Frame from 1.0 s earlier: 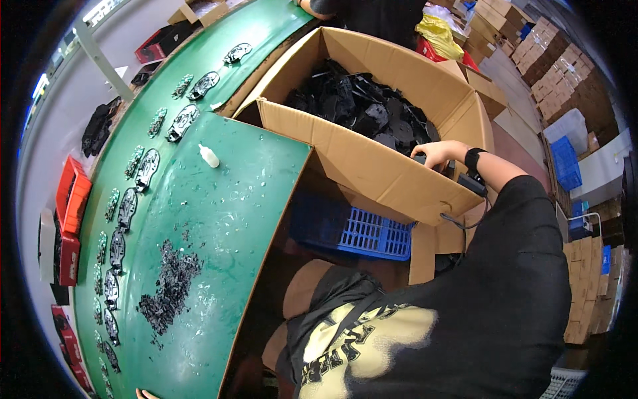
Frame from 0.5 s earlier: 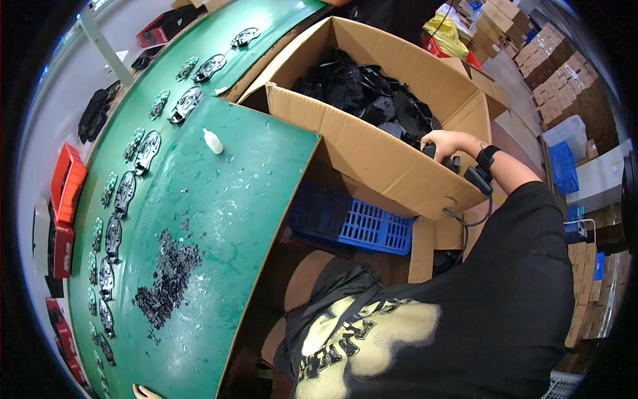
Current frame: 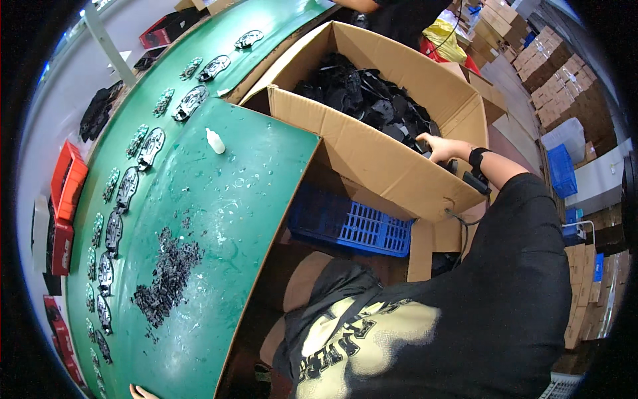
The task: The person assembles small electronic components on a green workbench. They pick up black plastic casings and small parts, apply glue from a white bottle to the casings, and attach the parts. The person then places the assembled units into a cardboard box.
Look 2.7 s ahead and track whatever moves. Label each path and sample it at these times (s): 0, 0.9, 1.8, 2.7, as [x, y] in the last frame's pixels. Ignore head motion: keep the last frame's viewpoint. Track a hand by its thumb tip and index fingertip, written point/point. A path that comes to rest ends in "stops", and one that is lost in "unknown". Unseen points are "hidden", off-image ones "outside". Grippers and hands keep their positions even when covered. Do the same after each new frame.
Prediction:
bunch of black plastic casings: [426, 148] hidden [446, 110] [269, 253]
left hand: [136, 386]/[131, 385] [140, 384]/[134, 383] [136, 394]/[131, 393] [249, 324]/[214, 296]
right hand: [427, 170]/[421, 141] [417, 174]/[410, 166] [454, 114]/[454, 110] [282, 247]/[267, 214]

